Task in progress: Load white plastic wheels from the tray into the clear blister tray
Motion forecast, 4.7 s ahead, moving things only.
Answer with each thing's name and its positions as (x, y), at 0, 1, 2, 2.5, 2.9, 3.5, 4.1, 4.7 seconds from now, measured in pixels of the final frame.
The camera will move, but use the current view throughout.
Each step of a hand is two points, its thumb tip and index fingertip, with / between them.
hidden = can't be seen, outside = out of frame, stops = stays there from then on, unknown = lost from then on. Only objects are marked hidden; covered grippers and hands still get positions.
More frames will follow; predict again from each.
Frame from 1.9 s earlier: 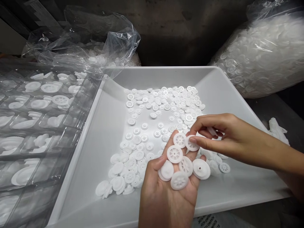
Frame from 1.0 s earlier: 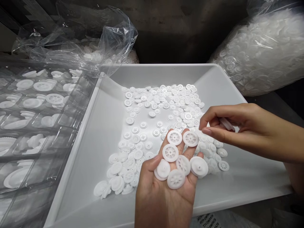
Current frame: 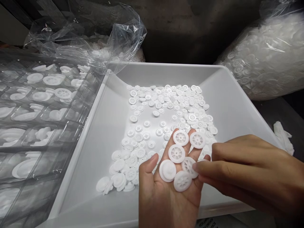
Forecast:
left hand: (160, 145)/(180, 129) (159, 143)/(177, 129) (162, 146)/(168, 131) (162, 146)/(173, 130) (163, 144)/(175, 130) (161, 146)/(171, 127) (160, 145)/(171, 134) (160, 145)/(169, 133)

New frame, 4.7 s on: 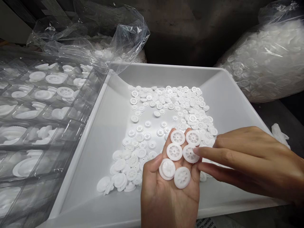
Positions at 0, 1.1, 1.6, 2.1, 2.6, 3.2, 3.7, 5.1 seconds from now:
handful of white plastic wheels: (181, 157) (180, 152) (180, 153) (180, 152) (178, 153) (180, 154) (189, 150) (180, 151)
left hand: (163, 145)/(171, 134) (168, 146)/(180, 128) (165, 145)/(175, 127) (164, 146)/(175, 128) (162, 149)/(176, 126) (167, 144)/(178, 129) (171, 144)/(187, 128) (162, 147)/(173, 129)
right hand: (204, 167)/(199, 159) (193, 179)/(190, 171) (194, 149)/(191, 151) (198, 167)/(194, 161) (203, 170)/(196, 167) (205, 193)/(183, 187) (197, 180)/(183, 173) (186, 184)/(176, 164)

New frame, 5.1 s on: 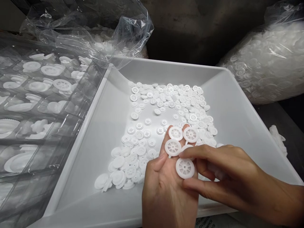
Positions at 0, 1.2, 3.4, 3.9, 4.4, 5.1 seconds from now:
handful of white plastic wheels: (182, 149) (182, 148) hidden (185, 154) (216, 149) (204, 169)

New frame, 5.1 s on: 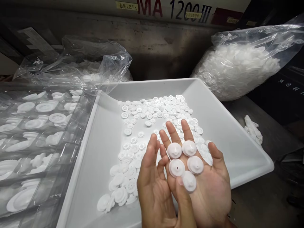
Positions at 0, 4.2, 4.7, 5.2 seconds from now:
right hand: (211, 139)/(185, 120) (200, 154)/(175, 143) (182, 188)/(178, 185) (181, 174)/(181, 181)

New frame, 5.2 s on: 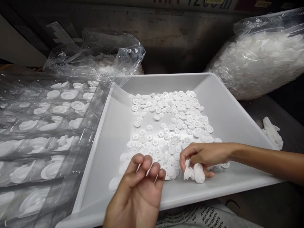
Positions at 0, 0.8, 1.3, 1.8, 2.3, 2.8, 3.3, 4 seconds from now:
handful of white plastic wheels: (194, 172) (177, 159) (185, 161) (180, 158) (184, 160) stops
left hand: (151, 164)/(144, 156) (171, 142)/(172, 130) (172, 140)/(180, 127) (170, 143)/(175, 127) (174, 144)/(178, 128) (173, 145)/(177, 130) (168, 142)/(176, 128) (179, 147)/(180, 129)
right hand: (188, 168)/(187, 174) (185, 142)/(176, 141) (184, 140)/(192, 147) (187, 146)/(193, 148) (186, 154)/(181, 143) (190, 140)/(183, 130) (196, 143)/(188, 130) (200, 155)/(184, 139)

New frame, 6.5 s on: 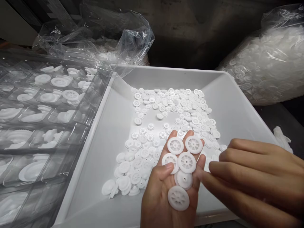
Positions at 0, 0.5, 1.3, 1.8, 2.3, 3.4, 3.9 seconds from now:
right hand: (213, 195)/(201, 187) (203, 157)/(191, 137) (199, 178)/(191, 173) (201, 161)/(190, 146) (196, 178)/(190, 173) (199, 180)/(194, 161) (189, 174)/(188, 161)

